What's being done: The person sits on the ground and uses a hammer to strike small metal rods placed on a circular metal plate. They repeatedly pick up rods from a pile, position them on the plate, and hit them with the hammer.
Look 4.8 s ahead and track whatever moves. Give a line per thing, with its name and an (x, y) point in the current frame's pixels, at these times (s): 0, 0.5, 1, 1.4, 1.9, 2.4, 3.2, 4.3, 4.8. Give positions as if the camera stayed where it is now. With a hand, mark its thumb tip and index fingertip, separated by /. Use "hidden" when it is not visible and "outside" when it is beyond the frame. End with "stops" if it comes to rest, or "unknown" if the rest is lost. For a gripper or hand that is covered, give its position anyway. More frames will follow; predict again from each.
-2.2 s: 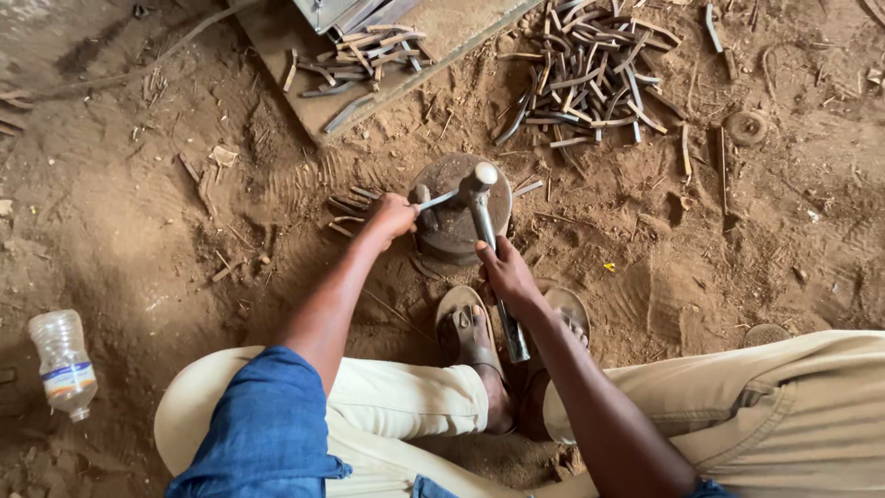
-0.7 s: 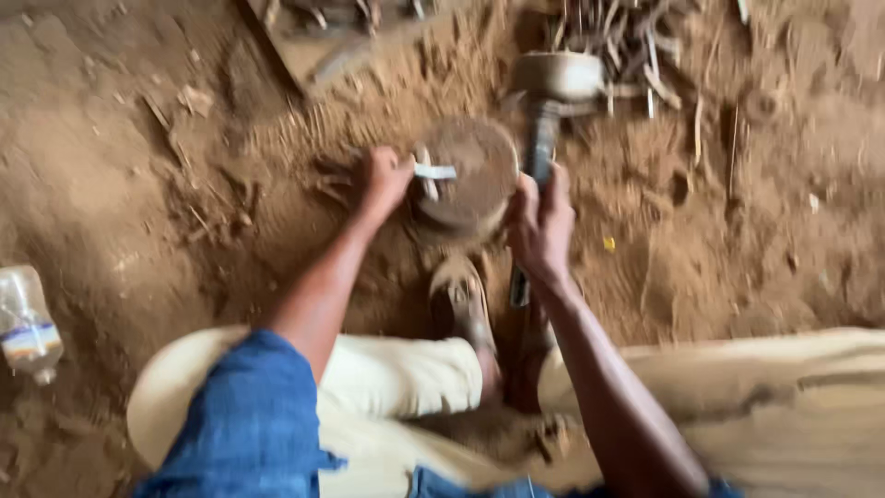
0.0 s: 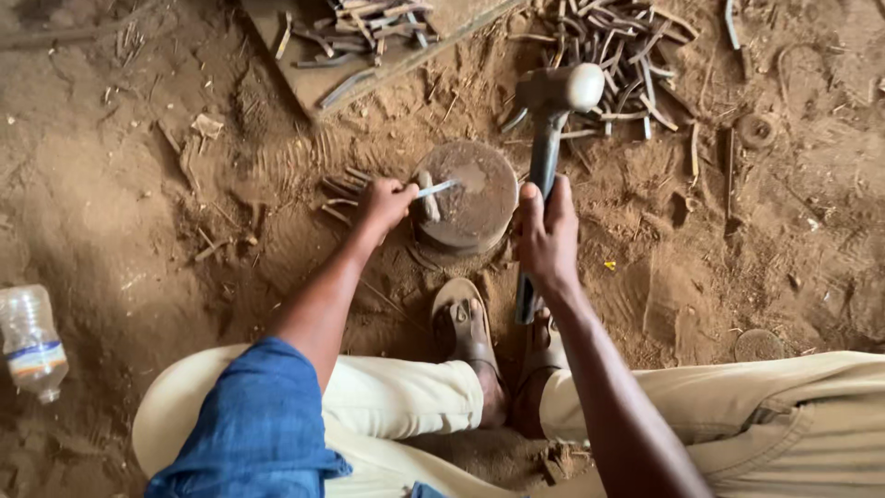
ball-peen hammer: (543, 166) (475, 231) (497, 222) (498, 226) (499, 236) (507, 220) (508, 226) (504, 225) (492, 218)
short bent metal rod: (431, 190) (432, 195) (446, 193) (439, 189) (419, 190) (423, 167) (441, 162) (433, 181) (454, 183)
left hand: (419, 186)/(410, 203) (420, 191)/(413, 201) (437, 174)/(409, 154) (424, 179)/(409, 172) (405, 155)/(400, 173) (432, 134)/(408, 149) (453, 114)/(452, 131) (425, 162)/(425, 164) (432, 185)/(435, 183)
right hand: (527, 194)/(525, 198) (472, 237)/(478, 241) (508, 236)/(502, 225) (491, 241)/(507, 238) (488, 241)/(504, 248) (496, 231)/(510, 241) (500, 234)/(509, 246) (497, 234)/(504, 245) (483, 227)/(492, 232)

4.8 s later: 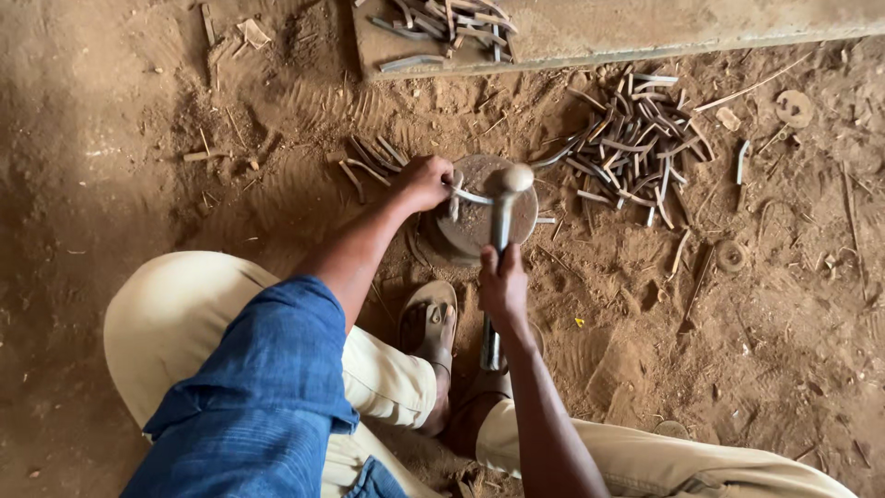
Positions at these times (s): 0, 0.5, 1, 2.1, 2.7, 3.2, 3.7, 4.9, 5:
ball-peen hammer: (498, 242) (635, 224) (504, 254) (523, 262) (557, 249) (522, 260) (658, 202) (539, 257) (537, 256)
short bent metal rod: (469, 196) (473, 198) (469, 194) (471, 184) (483, 193) (484, 231) (486, 230) (479, 234) (480, 227)
left hand: (448, 189)/(452, 189) (451, 192)/(450, 193) (456, 176)/(447, 175) (495, 133)/(469, 151) (470, 200)/(461, 189) (472, 260)/(471, 263) (477, 259)/(469, 255) (469, 241)/(477, 256) (472, 239)/(476, 256)
right hand: (488, 247)/(491, 255) (550, 236)/(563, 225) (489, 262)/(498, 267) (516, 268)/(512, 280) (546, 255)/(542, 267) (512, 267)/(520, 274) (591, 251)/(574, 247) (530, 261)/(530, 273) (529, 261)/(530, 274)

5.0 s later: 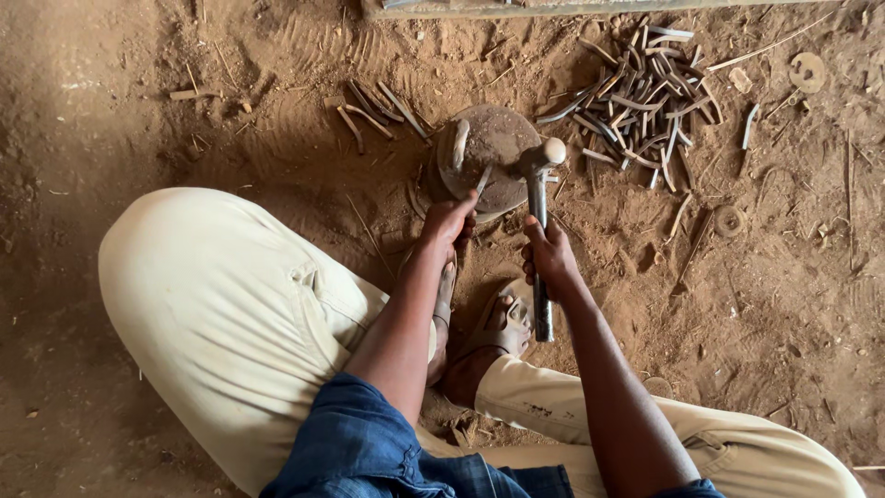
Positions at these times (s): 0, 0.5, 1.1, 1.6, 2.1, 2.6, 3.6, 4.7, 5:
ball-peen hammer: (538, 214) (537, 217) (535, 217) (533, 216) (529, 220) (521, 245) (514, 215) (514, 192) (691, 163)
short bent metal rod: (481, 184) (476, 189) (485, 182) (466, 126) (348, 96) (343, 105) (334, 124) stops
short bent metal rod: (401, 3) (401, 3) (401, 3) (401, 3) (401, 3) (401, 3) (458, 150) (473, 150) (472, 153)
left hand: (473, 196)/(475, 214) (466, 199)/(476, 216) (474, 205)/(471, 215) (439, 126)/(436, 140) (374, 59)/(361, 26) (382, 35)/(371, 15) (426, 116)/(427, 120) (455, 131)/(433, 139) (455, 132)/(431, 147)
right hand: (530, 220)/(530, 233) (528, 221)/(529, 236) (526, 219)/(529, 236) (523, 219)/(525, 235) (518, 225)/(519, 241) (512, 253)/(514, 267) (503, 219)/(507, 226) (508, 193)/(510, 201) (610, 192)/(594, 177)

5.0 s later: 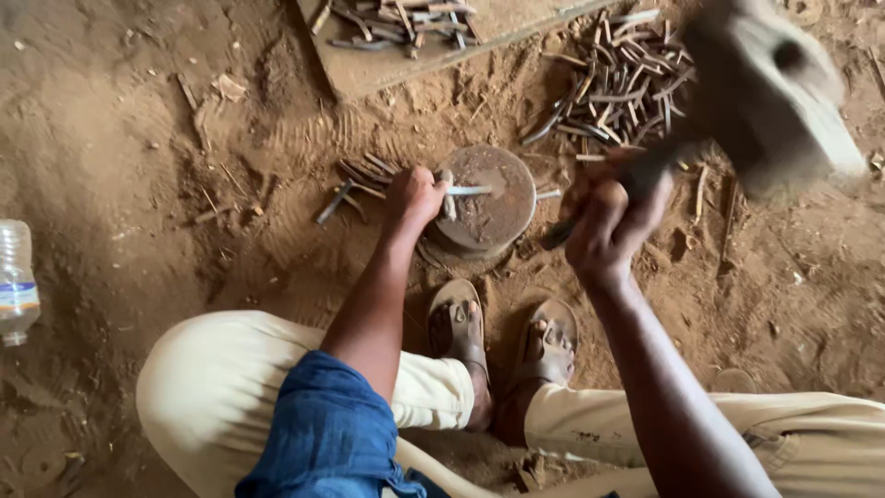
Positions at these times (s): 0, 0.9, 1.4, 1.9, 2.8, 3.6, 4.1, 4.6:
ball-peen hammer: (671, 155) (513, 228) (587, 176) (542, 237) stops
short bent metal rod: (467, 191) (466, 195) (466, 196) (458, 189) (475, 160) (401, 143) (400, 163) (460, 194)
left hand: (447, 175)/(430, 195) (452, 174)/(430, 187) (453, 177)/(434, 191) (447, 175)/(431, 184) (487, 127)/(477, 131) (410, 99)/(410, 116) (402, 116)/(403, 134) (454, 185)/(452, 184)
right hand: (596, 205)/(578, 192) (508, 238)/(513, 248) (545, 217)/(541, 221) (531, 240)/(538, 247) (536, 245)/(546, 260) stops

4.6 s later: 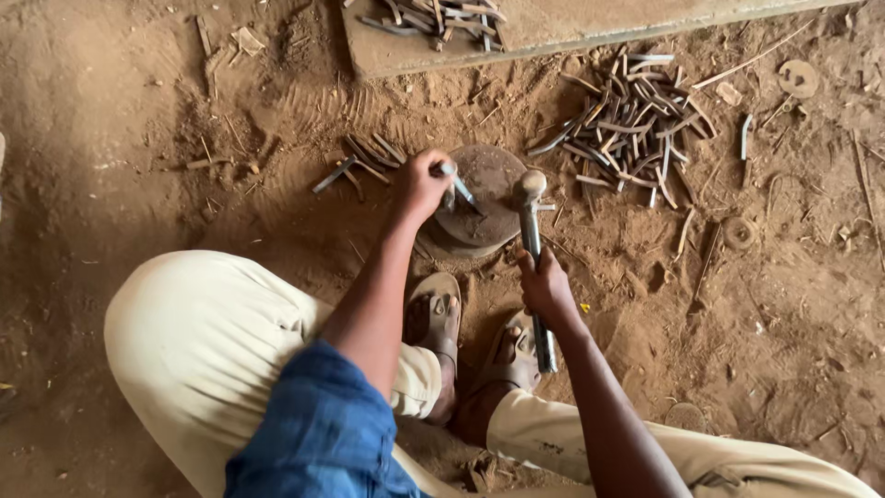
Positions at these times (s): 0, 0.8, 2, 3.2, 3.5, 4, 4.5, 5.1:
ball-peen hammer: (532, 246) (513, 254) (522, 243) (591, 199) (513, 242) (534, 243) (529, 243) (520, 232)
short bent metal rod: (460, 188) (469, 226) (472, 218) (478, 215) stops
left hand: (455, 180)/(454, 178) (456, 243)/(455, 239) (457, 237)/(454, 230) (455, 239)/(458, 245) (456, 240)/(455, 241) (482, 231)/(481, 244) (470, 237)/(476, 247) (470, 238)/(466, 256)
right hand: (521, 251)/(527, 264) (509, 257)/(518, 267) (516, 250)/(515, 266) (566, 227)/(555, 236) (519, 240)/(523, 261) (526, 248)/(520, 262) (523, 251)/(520, 264) (515, 237)/(517, 248)

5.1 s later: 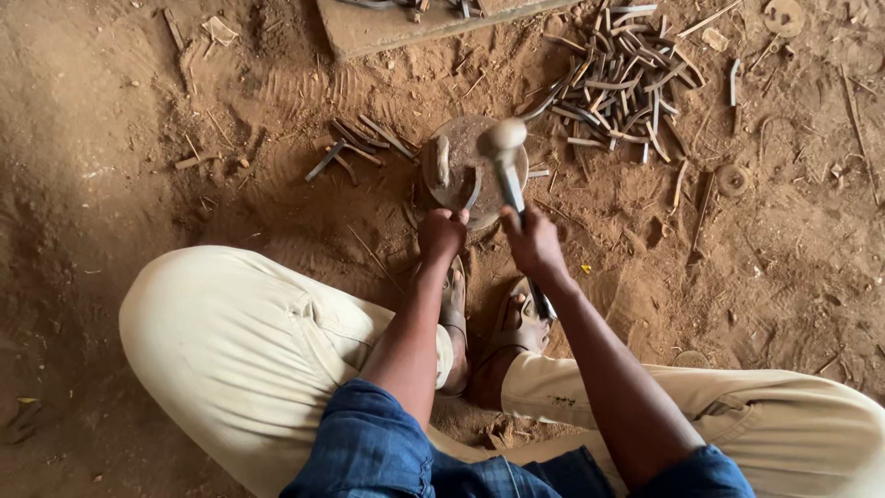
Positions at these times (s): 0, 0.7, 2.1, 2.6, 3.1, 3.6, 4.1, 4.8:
ball-peen hammer: (513, 198) (528, 189) (529, 212) (523, 214) (529, 188) (572, 149) (518, 178) (508, 212)
short bent metal rod: (474, 190) (477, 189) hidden (440, 158) (457, 157) (457, 162) (457, 159) (434, 150)
left hand: (465, 210)/(462, 229) (473, 202)/(459, 221) (446, 207)/(444, 199) (432, 156)/(412, 163) (433, 143)/(424, 161) (443, 150)/(425, 162) (448, 140)/(426, 146) (407, 130)/(402, 149)
right hand: (509, 204)/(511, 214) (524, 198)/(522, 214) (513, 223)/(518, 229) (515, 206)/(511, 229) (521, 202)/(518, 217) (553, 171)/(543, 178) (497, 205)/(507, 214) (498, 218)/(505, 237)

